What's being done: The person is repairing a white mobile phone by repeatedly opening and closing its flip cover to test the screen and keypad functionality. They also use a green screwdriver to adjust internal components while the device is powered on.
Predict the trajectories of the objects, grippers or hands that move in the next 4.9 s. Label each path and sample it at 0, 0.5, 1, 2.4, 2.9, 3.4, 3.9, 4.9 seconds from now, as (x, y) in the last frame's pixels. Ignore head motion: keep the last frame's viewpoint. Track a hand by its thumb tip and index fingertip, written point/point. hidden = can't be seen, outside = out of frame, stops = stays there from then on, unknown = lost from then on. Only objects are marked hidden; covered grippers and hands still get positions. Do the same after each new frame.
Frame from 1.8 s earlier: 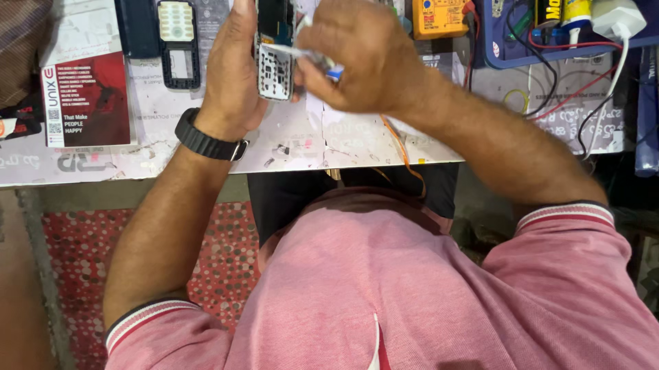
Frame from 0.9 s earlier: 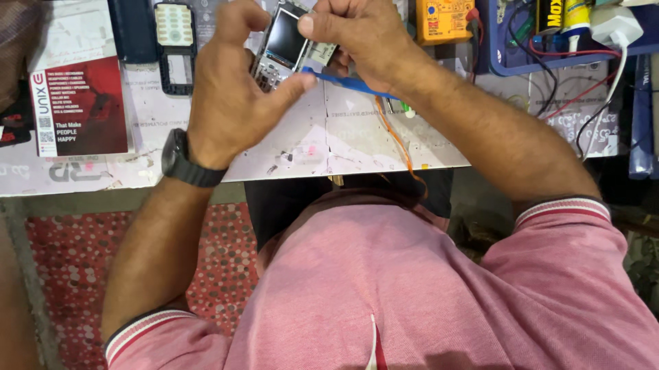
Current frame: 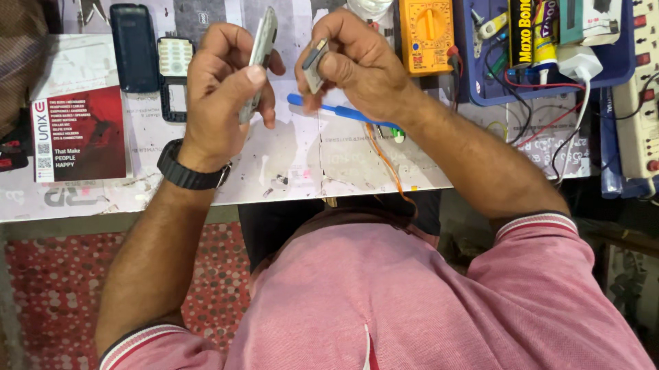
white mobile phone with exposed board and loose screen: (258, 62) (257, 72) (273, 68) (281, 39) (283, 41) (292, 40) (294, 39) (295, 45)
flat phone battery: (314, 66) (318, 56) (286, 77) hidden hidden hidden hidden hidden
left hand: (254, 72)/(253, 53) (230, 50)/(266, 43) (241, 54)/(275, 46) (274, 47)/(257, 29) (289, 57)/(269, 21) (293, 54)/(279, 14) (300, 64)/(284, 15) (292, 69)/(284, 20)
right hand: (325, 70)/(319, 54) (331, 61)/(322, 45) (297, 77)/(306, 53) (294, 71)/(283, 32) (305, 62)/(297, 52) (312, 58)/(307, 56) (313, 54)/(319, 57) (316, 56)/(321, 61)

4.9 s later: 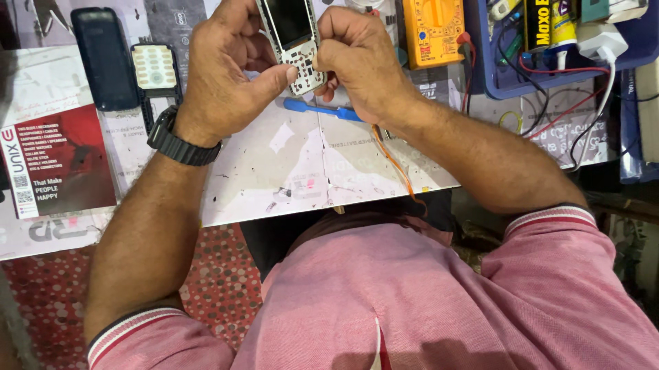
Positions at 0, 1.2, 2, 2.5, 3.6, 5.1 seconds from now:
white mobile phone with exposed board and loose screen: (293, 42) (291, 28) (287, 30) (287, 35) (290, 46) (287, 43)
left hand: (292, 69)/(281, 16) (301, 62)/outside (294, 61)/(280, 2) (292, 65)/(277, 1) (285, 68)/(279, 12) (287, 66)/(279, 10)
right hand: (317, 52)/(323, 58) (317, 50)/(322, 57) (313, 64)/(305, 50) (317, 66)/(308, 54) (334, 41)/(317, 34) (327, 56)/outside

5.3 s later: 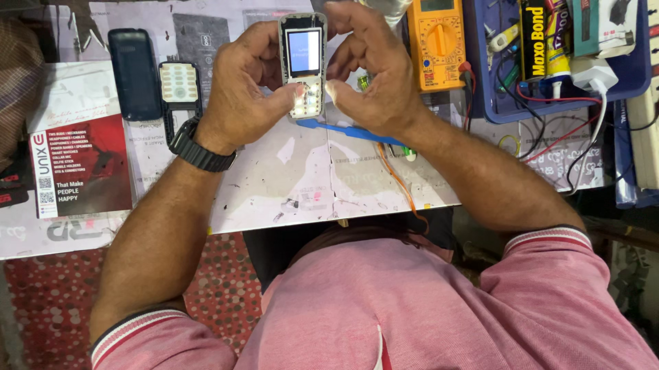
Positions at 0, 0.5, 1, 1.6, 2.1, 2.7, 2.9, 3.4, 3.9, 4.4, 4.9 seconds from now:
left hand: (304, 85)/(300, 33) (305, 84)/(300, 32) (307, 84)/(300, 33) (307, 85)/(301, 34) (305, 84)/(300, 38) (311, 87)/(300, 37) (310, 87)/(300, 39) (309, 87)/(301, 38) (310, 88)/(301, 39) (309, 88)/(298, 33) (309, 85)/(287, 21)
right hand: (329, 85)/(337, 15) (321, 87)/(331, 20) (319, 88)/(328, 29) (320, 88)/(327, 29) (319, 89)/(327, 30) (323, 85)/(329, 29) (323, 86)/(329, 30) (322, 86)/(329, 30) (322, 87)/(327, 32) (322, 87)/(326, 38) (324, 86)/(332, 34)

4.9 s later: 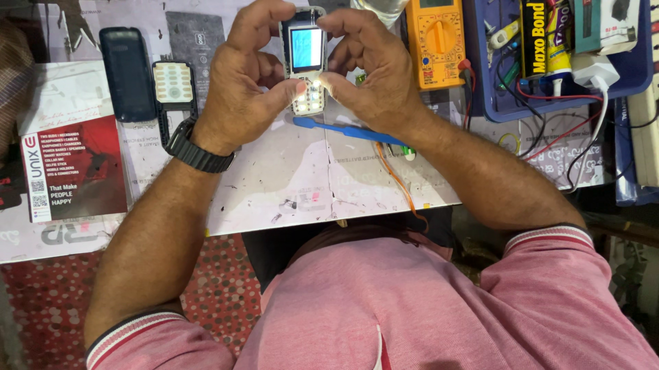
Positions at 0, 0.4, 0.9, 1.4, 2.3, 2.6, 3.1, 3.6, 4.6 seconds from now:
white mobile phone with exposed board and loose screen: (306, 63) (305, 62) (305, 62) (306, 63) (305, 70) (304, 75) (301, 80) (301, 83) (297, 85)
left hand: (306, 82)/(283, 16) (304, 84)/(289, 22) (304, 83)/(289, 24) (304, 86)/(288, 22) (289, 75)/outside (276, 51)/(270, 7) (282, 54)/(294, 26) (282, 60)/(294, 30) (285, 67)/(294, 40)
right hand: (321, 82)/(329, 28) (321, 82)/(328, 30) (323, 78)/(328, 26) (322, 74)/(318, 45) (321, 81)/(316, 50) (320, 86)/(315, 57) (318, 89)/(312, 65) (317, 92)/(311, 66) (313, 101)/(312, 89)

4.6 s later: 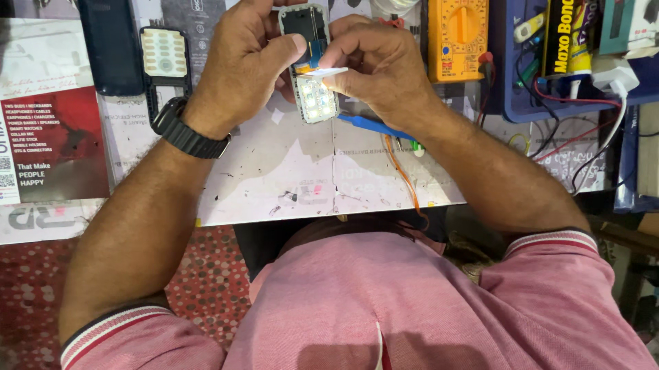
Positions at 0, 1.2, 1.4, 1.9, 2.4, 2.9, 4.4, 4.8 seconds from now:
white mobile phone with exposed board and loose screen: (310, 64) (307, 72) (307, 73) (307, 76) stops
left hand: (297, 42)/(310, 9) (306, 52)/(307, 9) (305, 52)/(307, 12) (306, 59)/(307, 8) (304, 61)/(305, 10) (302, 62)/(305, 10) (307, 57)/(310, 20) (306, 51)/(312, 22)
right hand: (325, 83)/(327, 69) (326, 83)/(323, 55) (327, 84)/(320, 54) (325, 87)/(318, 58) stops

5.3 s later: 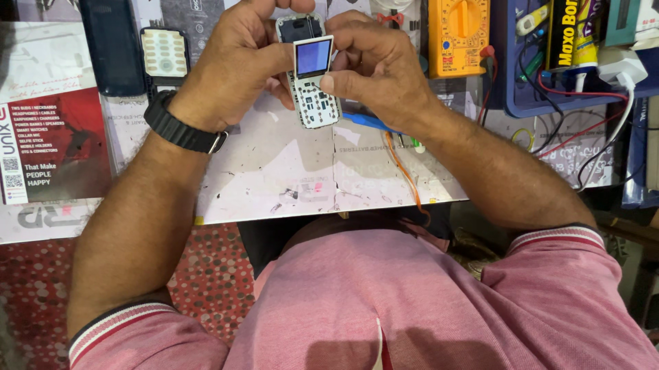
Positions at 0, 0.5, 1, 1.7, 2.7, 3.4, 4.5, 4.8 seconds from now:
left hand: (307, 50)/(312, 10) (300, 43)/(304, 20) (297, 45)/(301, 27) (300, 61)/(302, 40) (302, 57)/(301, 26) (301, 53)/(302, 2) (301, 59)/(299, 2) (300, 62)/(303, 2)
right hand: (323, 86)/(317, 58) (323, 86)/(321, 61) (318, 85)/(331, 55) (321, 90)/(330, 62) (328, 81)/(335, 51) (327, 75)/(335, 47) (325, 78)/(335, 51) (324, 91)/(325, 52)

